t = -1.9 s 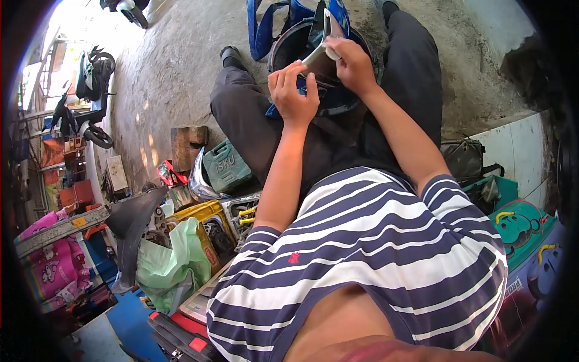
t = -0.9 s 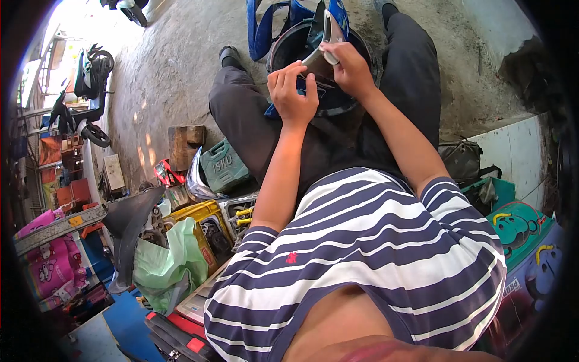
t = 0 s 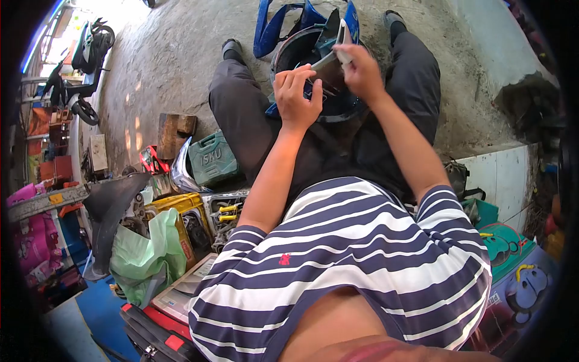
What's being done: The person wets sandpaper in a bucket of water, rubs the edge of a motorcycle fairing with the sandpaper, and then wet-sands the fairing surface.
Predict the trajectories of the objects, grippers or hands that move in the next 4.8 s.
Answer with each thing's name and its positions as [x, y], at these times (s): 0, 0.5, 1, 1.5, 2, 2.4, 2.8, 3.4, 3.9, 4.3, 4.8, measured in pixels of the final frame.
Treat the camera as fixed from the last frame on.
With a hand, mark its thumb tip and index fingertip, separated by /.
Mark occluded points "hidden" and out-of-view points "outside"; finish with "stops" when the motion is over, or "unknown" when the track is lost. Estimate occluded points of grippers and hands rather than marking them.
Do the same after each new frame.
blue and silver motorcycle fairing: [331, 69] [327, 57] [337, 53] [340, 63] [335, 64] [331, 64] stops
folded piece of sandpaper: [343, 55] [396, 40] outside [357, 49] [348, 55] [343, 63] [337, 61] [338, 58] [341, 57] [339, 59] [348, 56]
left hand: [317, 80]/[313, 73] [299, 63]/[289, 55] [335, 75]/[329, 51] [326, 54]/[314, 36] [320, 61]/[309, 49] [319, 61]/[309, 47] [304, 57]/[294, 47] [304, 57]/[292, 51] [306, 58]/[295, 51] [305, 58]/[293, 52] [302, 57]/[290, 52]
right hand: [348, 60]/[339, 46] [388, 43]/[390, 34] [350, 5]/outside [357, 51]/[357, 45] [349, 60]/[347, 47] [345, 68]/[342, 51] [342, 64]/[337, 48] [342, 62]/[337, 46] [344, 61]/[338, 47] [346, 58]/[341, 46] [345, 52]/[343, 44]

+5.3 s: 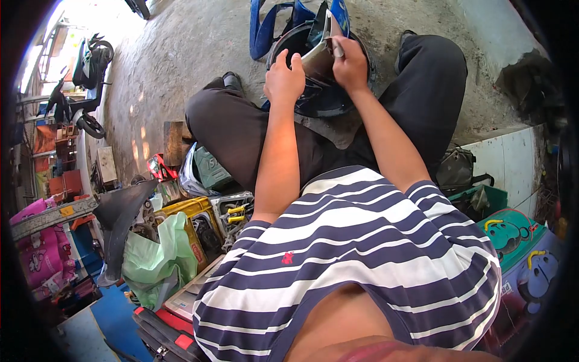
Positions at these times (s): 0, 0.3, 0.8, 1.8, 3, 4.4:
folded piece of sandpaper: [337, 48] [327, 51] [324, 55] [331, 49] [335, 48] [326, 53]
right hand: [338, 51]/[332, 38] [334, 53]/[325, 40] stops

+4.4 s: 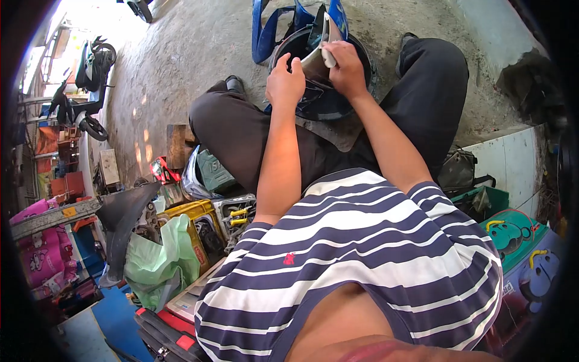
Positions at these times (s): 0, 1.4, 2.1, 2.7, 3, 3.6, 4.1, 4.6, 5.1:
folded piece of sandpaper: [327, 57] [328, 54] [325, 48] [325, 48] [326, 45] [335, 50] [332, 42] [330, 42] [330, 49]
right hand: [335, 57]/[325, 44] [334, 59]/[327, 42] [332, 53]/[326, 41] [333, 52]/[327, 40] [331, 49]/[329, 39] [333, 52]/[334, 49] [330, 45]/[331, 43] [329, 44]/[329, 43] [328, 51]/[328, 49]

